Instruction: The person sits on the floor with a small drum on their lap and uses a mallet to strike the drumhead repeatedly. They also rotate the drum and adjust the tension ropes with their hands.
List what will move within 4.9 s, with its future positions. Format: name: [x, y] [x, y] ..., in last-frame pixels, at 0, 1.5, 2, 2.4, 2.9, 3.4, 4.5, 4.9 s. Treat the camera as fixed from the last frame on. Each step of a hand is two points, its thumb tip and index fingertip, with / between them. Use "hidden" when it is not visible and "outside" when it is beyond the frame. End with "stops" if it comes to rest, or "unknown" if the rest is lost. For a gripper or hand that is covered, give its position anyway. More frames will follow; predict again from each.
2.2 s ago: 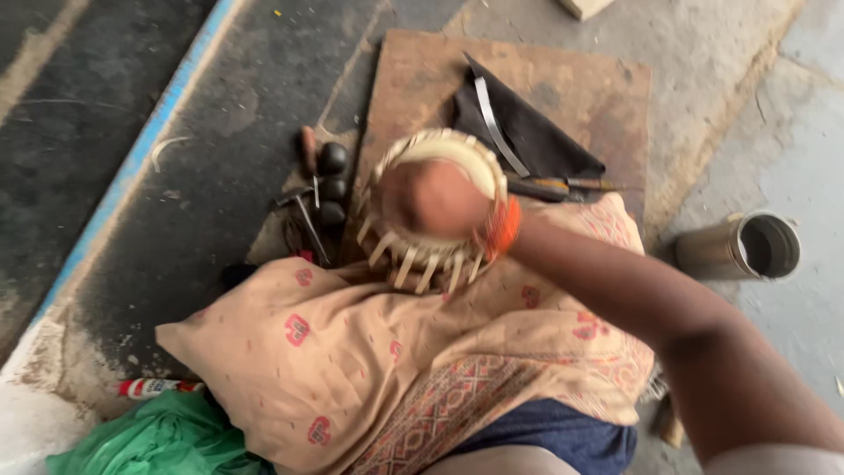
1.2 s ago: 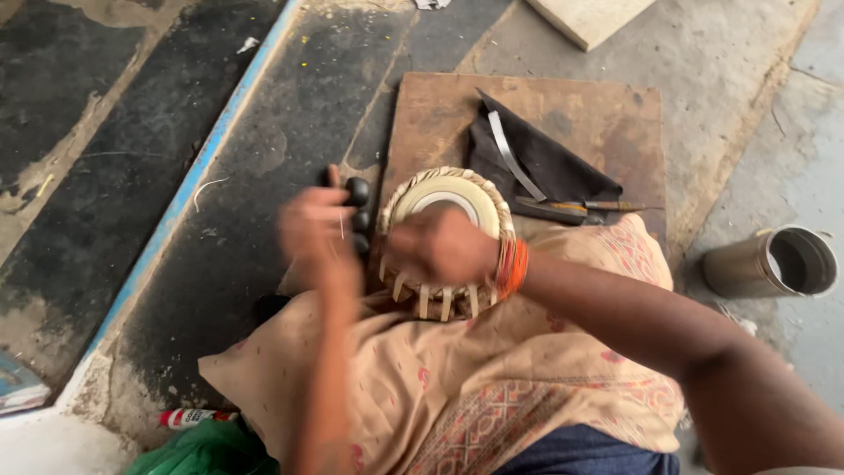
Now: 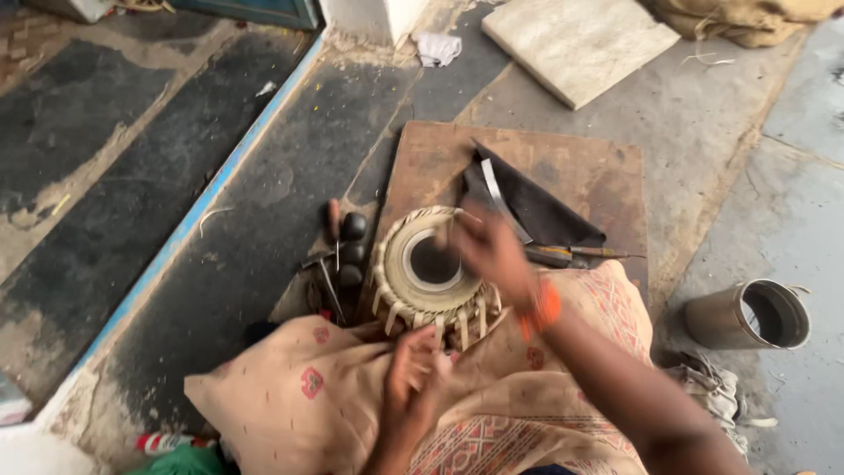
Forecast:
smooth black stone: hidden [420, 373] [455, 386] [470, 376] [469, 379] [468, 385] [417, 359] [411, 362]
left hand: [434, 356]/[426, 327] [444, 371]/[422, 337] [477, 393]/[461, 377] [490, 386]/[476, 374] [488, 386]/[474, 373] [487, 394]/[472, 377] [441, 357]/[426, 330] [436, 365]/[416, 345]
right hand: [437, 234]/[436, 228] [453, 304]/[438, 262] [456, 311]/[445, 267] [469, 298]/[464, 249] [442, 322]/[441, 265] [480, 315]/[478, 243] [471, 268]/[463, 223] [469, 310]/[458, 260]

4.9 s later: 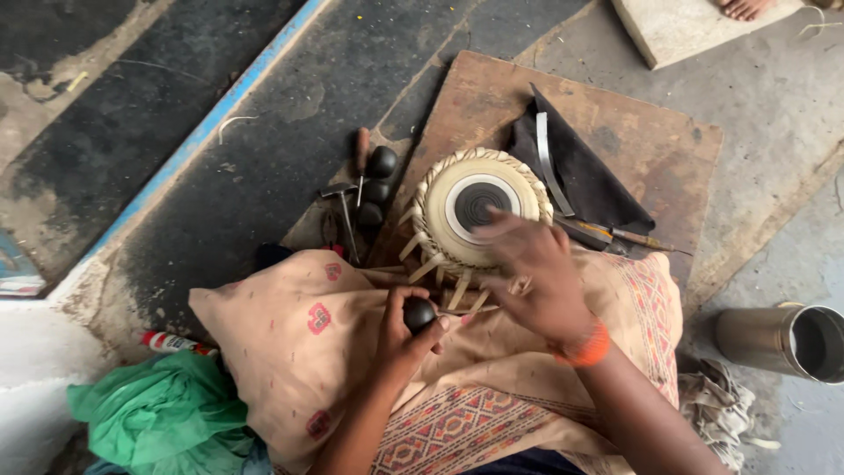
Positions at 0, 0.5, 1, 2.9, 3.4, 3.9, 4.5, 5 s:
smooth black stone: [418, 314] [298, 255] [421, 295] hidden [387, 275] [387, 272] [383, 276] [382, 278]
left hand: [443, 323]/[426, 298] [344, 257]/[320, 213] [438, 298]/[429, 279] unknown
right hand: [494, 279]/[493, 224] [476, 272]/[483, 216] [486, 270]/[495, 209] [477, 283]/[485, 217] [483, 281]/[483, 224] [485, 299]/[481, 241] [496, 288]/[496, 225] [487, 293]/[485, 222]

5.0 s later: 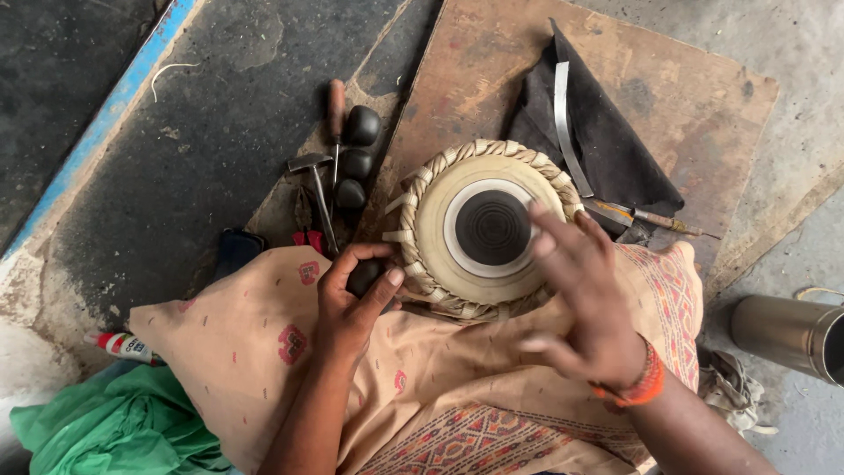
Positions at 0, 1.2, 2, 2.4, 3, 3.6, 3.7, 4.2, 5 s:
small tabla drum with laced cream head: [488, 228] [483, 251] stops
smooth black stone: [367, 277] [353, 264] [346, 262] [353, 267] [358, 272] [354, 272] [351, 270] [352, 271] [357, 274]
left hand: [397, 273]/[392, 254] [344, 235]/[352, 225] [338, 236]/[349, 225] [343, 240]/[354, 230] [349, 243]/[359, 234] [344, 243]/[355, 234] [343, 243]/[354, 233] [345, 245]/[357, 235] [351, 238]/[358, 229]
right hand: [494, 321]/[493, 234] [465, 322]/[474, 240] [513, 285]/[525, 203] [486, 284]/[491, 218] [484, 291]/[487, 232] [477, 284]/[479, 222] [476, 288]/[484, 222] [473, 296]/[480, 241] [471, 285]/[479, 227]

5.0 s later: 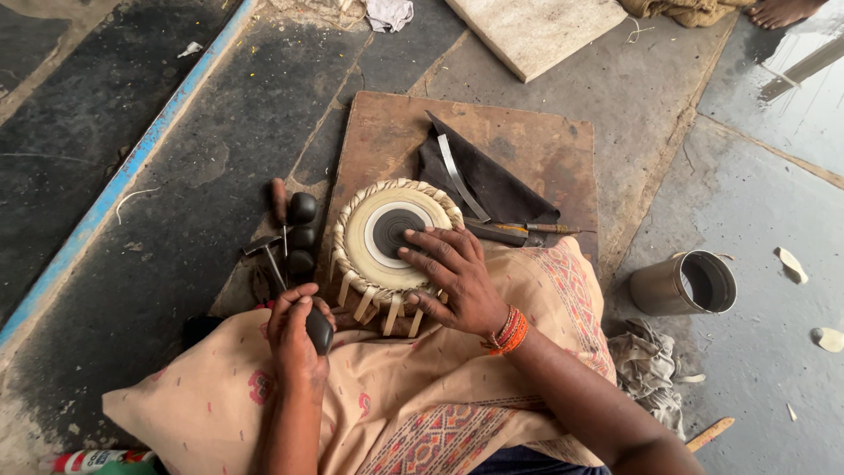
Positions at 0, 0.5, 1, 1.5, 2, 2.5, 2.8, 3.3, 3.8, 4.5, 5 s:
smooth black stone: [318, 330] [323, 330] [326, 331] [331, 335] [334, 337] [336, 339] [334, 337] [317, 313] [319, 299] stops
left hand: [307, 298]/[312, 289] [310, 302]/[316, 290] [314, 297]/[317, 288] [321, 298]/[320, 292] [326, 299]/[323, 292] [330, 299]/[325, 291] [329, 299]/[327, 292] [298, 294]/[316, 293] [295, 286]/[311, 281] [295, 290]/[298, 287] [310, 293]/[300, 288]
right hand: [410, 299]/[403, 250] [435, 282]/[427, 227] [420, 294]/[408, 241] [421, 297]/[407, 250] [423, 300]/[413, 247] [428, 294]/[415, 246] [430, 302]/[415, 254] [438, 290]/[424, 235] [430, 291]/[419, 236] [412, 302]/[403, 249] [413, 297]/[402, 252]

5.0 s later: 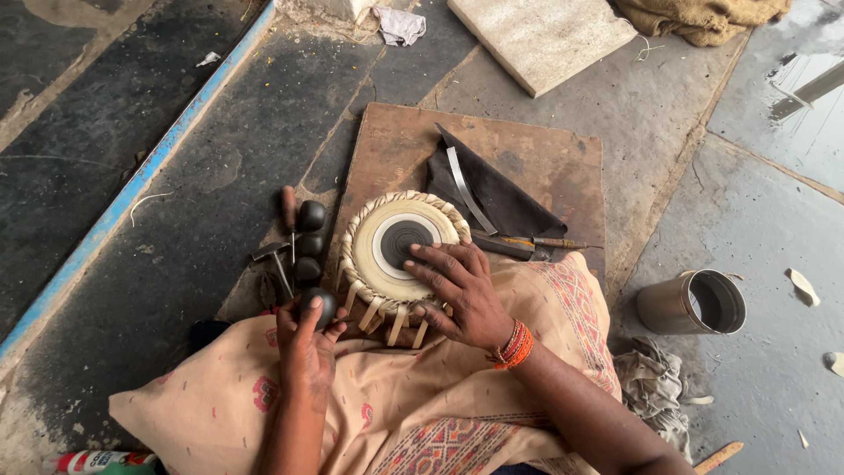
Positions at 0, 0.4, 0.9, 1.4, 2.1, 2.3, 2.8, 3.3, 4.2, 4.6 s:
smooth black stone: [318, 309] [316, 307] [315, 308] [320, 307] [327, 303] [336, 316] [363, 314] [367, 321] [349, 328] [367, 338]
left hand: [316, 300]/[306, 295] [322, 301]/[307, 296] [322, 303]/[307, 297] [332, 305]/[313, 295] [336, 305]/[316, 295] [355, 313]/[321, 300] [387, 316]/[347, 290] [388, 325]/[352, 297] [367, 324]/[343, 294] [386, 338]/[363, 307]
right hand: [418, 308]/[409, 263] [417, 308]/[409, 264] [417, 308]/[410, 264] [424, 306]/[416, 261] [427, 307]/[419, 250] [480, 278]/[454, 227] [470, 276]/[453, 218] [426, 299]/[417, 252] [450, 293]/[445, 242] [431, 280]/[420, 228]

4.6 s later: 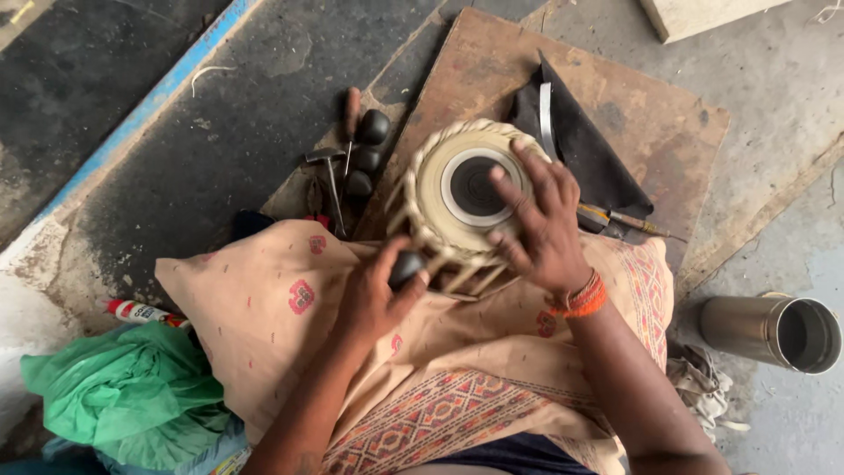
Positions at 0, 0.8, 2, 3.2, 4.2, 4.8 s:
smooth black stone: [405, 270] [435, 292] [421, 289] [406, 275] [413, 270] [441, 251]
left hand: [424, 276]/[407, 238] [457, 303]/[443, 246] [440, 296]/[425, 246] [420, 275]/[396, 229] [425, 273]/[421, 249] [459, 248]/[436, 215]
right hand: [491, 230]/[495, 170] [500, 216]/[509, 149] [494, 213]/[501, 154] [507, 230]/[508, 174] [478, 244]/[485, 193] [480, 240]/[481, 190]

